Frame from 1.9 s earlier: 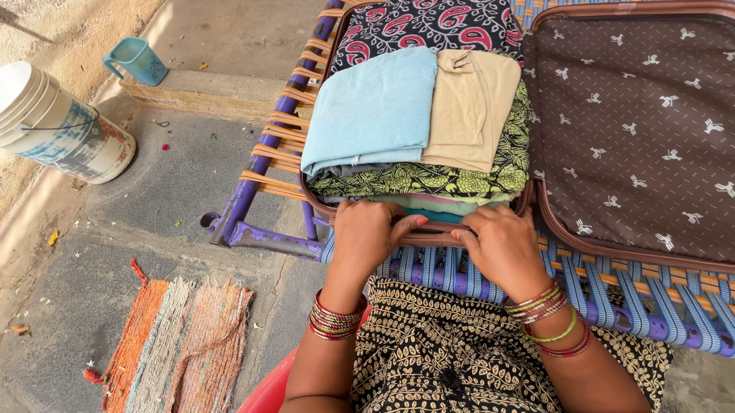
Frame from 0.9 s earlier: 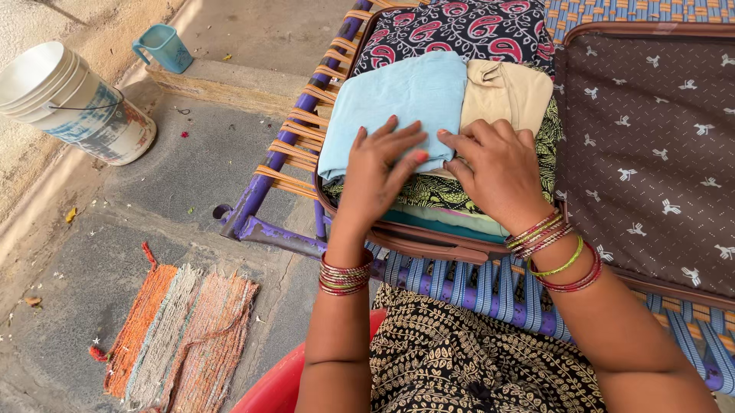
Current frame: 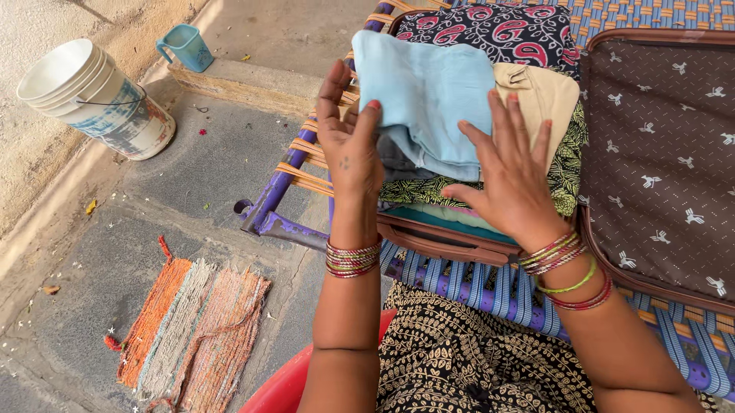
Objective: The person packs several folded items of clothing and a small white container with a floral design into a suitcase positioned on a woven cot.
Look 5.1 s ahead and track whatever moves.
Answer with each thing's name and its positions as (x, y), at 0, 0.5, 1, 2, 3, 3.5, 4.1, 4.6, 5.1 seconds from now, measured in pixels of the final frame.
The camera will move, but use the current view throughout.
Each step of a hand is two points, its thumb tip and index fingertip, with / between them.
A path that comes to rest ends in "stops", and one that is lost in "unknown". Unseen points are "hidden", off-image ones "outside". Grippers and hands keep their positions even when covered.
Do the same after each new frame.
light blue folded cloth: (427, 101) (534, 72) (561, 69) (693, 75) (677, 57) (537, 81) (545, 89) outside (724, 299)
grey folded cloth: (396, 161) (396, 161) (399, 113) (472, 43) (524, 112) (474, 158) (504, 169) (721, 70) outside
beige folded cloth: (537, 109) (537, 109) (537, 109) (537, 109) (537, 109) (476, 171) (485, 169) (672, 104) outside
left hand: (377, 104)/(342, 65) (414, 139)/(391, 105) (391, 156)/(388, 122) (445, 115)/(448, 52) (493, 104)/(473, 39) (472, 102)/(474, 82) (448, 97)/(460, 103) (656, 132)/(645, 57) outside
right hand: (445, 192)/(464, 123) (540, 91)/(540, 70) (578, 95)/(573, 72) (724, 120)/(707, 93) (658, 123)/(670, 108) (527, 151)/(513, 100) (484, 181)/(514, 114) (632, 152)/(717, 118) outside

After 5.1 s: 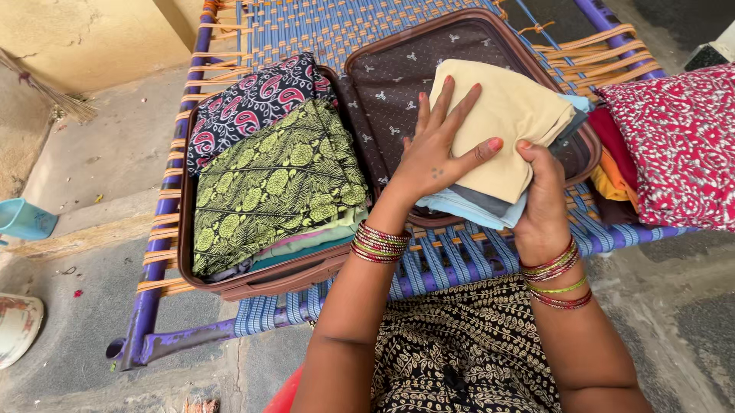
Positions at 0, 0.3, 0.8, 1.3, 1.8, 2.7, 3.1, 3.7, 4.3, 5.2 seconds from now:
light blue folded cloth: (477, 211) (509, 207) (456, 186) (443, 213) (441, 224) (453, 237) (458, 239) (457, 239) (457, 240) (408, 264)
grey folded cloth: (488, 201) (520, 198) (493, 187) (481, 208) (495, 219) (500, 225) (506, 226) (506, 225) (505, 226) (444, 254)
beige folded cloth: (500, 126) (536, 122) (505, 119) (466, 148) (468, 155) (471, 168) (474, 171) (473, 170) (474, 170) (419, 193)
brown suitcase: (362, 149) (362, 149) (362, 149) (362, 149) (362, 149) (362, 149) (362, 149) (362, 149) (362, 149) (340, 151)
left hand: (501, 153)/(480, 91) (505, 164)/(475, 105) (383, 151)/(418, 145) (408, 174)/(383, 145) (376, 166)/(393, 159) (406, 195)/(391, 158) (408, 202)/(404, 160) (410, 203)/(405, 160) (411, 203)/(406, 163) (354, 232)/(352, 209)
right hand: (525, 144)/(508, 121) (574, 150)/(558, 122) (564, 158)/(534, 128) (518, 157)/(503, 143) (515, 181)/(522, 143) (520, 178)/(528, 144) (525, 177)/(529, 148) (526, 174)/(528, 152) (526, 174)/(527, 152) (459, 198)/(470, 172)

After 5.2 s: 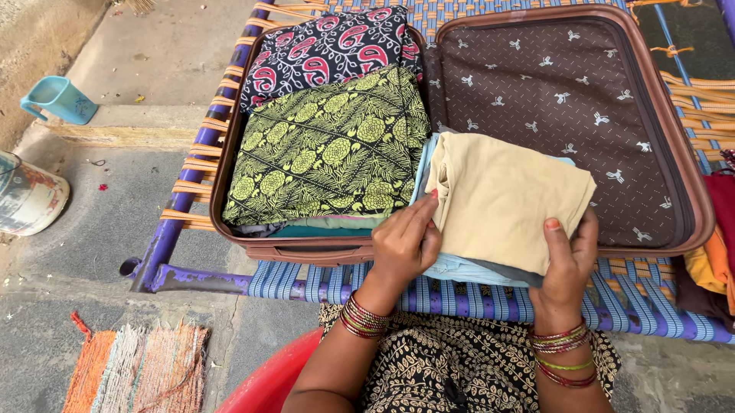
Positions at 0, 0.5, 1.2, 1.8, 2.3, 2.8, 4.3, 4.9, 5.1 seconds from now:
light blue folded cloth: (471, 271) (473, 249) (490, 290) (476, 312) (446, 310) (439, 315) (408, 315) (493, 324) (554, 343)
grey folded cloth: (514, 273) (513, 241) (539, 280) (540, 302) (503, 300) (495, 306) (460, 299) (541, 302) (600, 321)
beige folded cloth: (505, 201) (504, 177) (519, 212) (507, 235) (481, 236) (471, 240) (432, 233) (500, 236) (561, 253)
brown suitcase: (436, 132) (441, 116) stops
left hand: (426, 220)/(433, 197) (431, 199)/(436, 177) (450, 224)/(439, 192) (457, 254)/(410, 212) (421, 248)/(387, 214) (407, 252)/(382, 216) (357, 249)/(338, 219) (451, 266)/(423, 221) (511, 290)/(487, 234)
right hand: (549, 220)/(568, 196) (544, 194)/(558, 172) (568, 242)/(583, 205) (554, 252)/(563, 225) (518, 251)/(529, 223) (508, 254)/(521, 228) (472, 259)/(500, 215) (560, 278)/(574, 243) (643, 299)/(656, 267)

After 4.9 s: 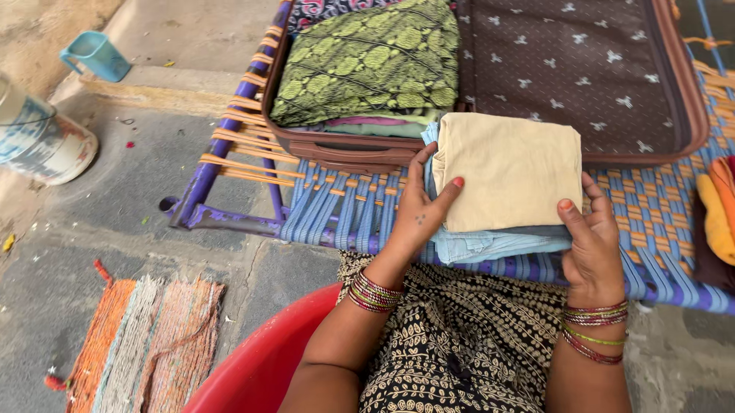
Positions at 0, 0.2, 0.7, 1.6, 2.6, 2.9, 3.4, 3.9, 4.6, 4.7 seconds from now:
light blue folded cloth: (494, 244) (549, 263) (638, 301) (664, 305) (594, 287) stops
grey folded cloth: (540, 231) (593, 249) (666, 285) (709, 295) (576, 257) stops
beige folded cloth: (508, 172) (574, 190) (675, 232) (665, 232) (615, 225) stops
green and black floral cloth: (367, 67) (367, 67) (367, 67) (367, 67) (367, 67) (367, 67) (368, 64) (381, 58) (402, 65) (408, 66)
left hand: (462, 181)/(438, 144) (515, 207)/(497, 158) (597, 247)/(577, 202) (587, 267)/(605, 230) (390, 162)/(378, 126) (335, 151)/(309, 122) (314, 153)/(296, 126) (294, 132)/(280, 116) (392, 115)/(366, 99) (409, 110)/(382, 82)
right hand: (560, 200)/(577, 175) (635, 219)/(650, 197) outside (604, 236)/(628, 222) (391, 157)/(387, 126) (332, 125)/(314, 104) (330, 105)/(312, 80) (346, 68)/(350, 55) (482, 61)/(482, 44) (499, 71)/(495, 55)

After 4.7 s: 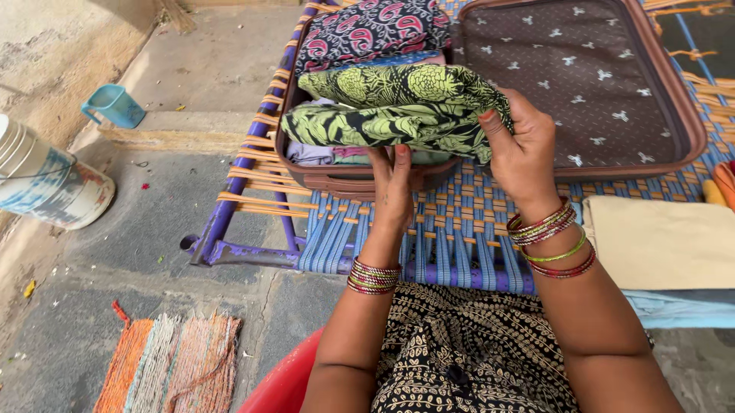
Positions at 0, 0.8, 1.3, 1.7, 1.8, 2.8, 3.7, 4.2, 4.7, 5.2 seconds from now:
green and black floral cloth: (396, 106) outside outside outside outside outside stops
stack of lime, pink and mint folded clothes: (362, 155) (362, 155) (362, 155) (362, 155) (362, 155) (362, 155) (383, 110) (382, 116) (386, 111) (376, 88)
left hand: (400, 146)/(372, 119) outside outside (724, 310)/(730, 217) (690, 295)/(687, 203) (366, 161)/(356, 160) (358, 169)/(348, 174) (356, 170)/(347, 176) (355, 170)/(348, 174) (377, 159)/(344, 120)
right hand: (482, 107)/(477, 91) outside outside outside outside (384, 161)/(378, 132) (377, 128)/(389, 106) (365, 163)/(364, 117) (374, 146)/(377, 109) (396, 115)/(413, 82)

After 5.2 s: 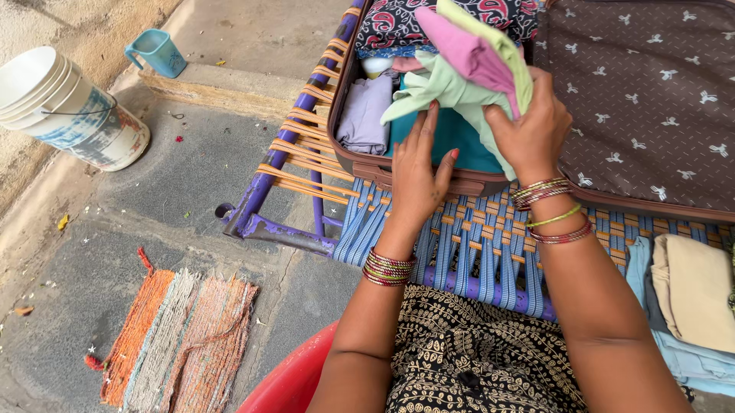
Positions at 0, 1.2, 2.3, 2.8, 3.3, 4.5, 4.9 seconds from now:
stack of lime, pink and mint folded clothes: (471, 71) (623, 263) outside outside outside hidden hidden
brown suitcase: (537, 86) (537, 86) (537, 86) (537, 86) (537, 86) (537, 86) (544, 109)
left hand: (459, 153)/(433, 104) (601, 230)/(567, 180) outside outside outside (453, 172)/(436, 174) (458, 189)/(444, 189)
right hand: (490, 106)/(520, 71) (714, 270)/(708, 245) outside outside outside (454, 172)/(451, 166) (462, 163)/(467, 167)

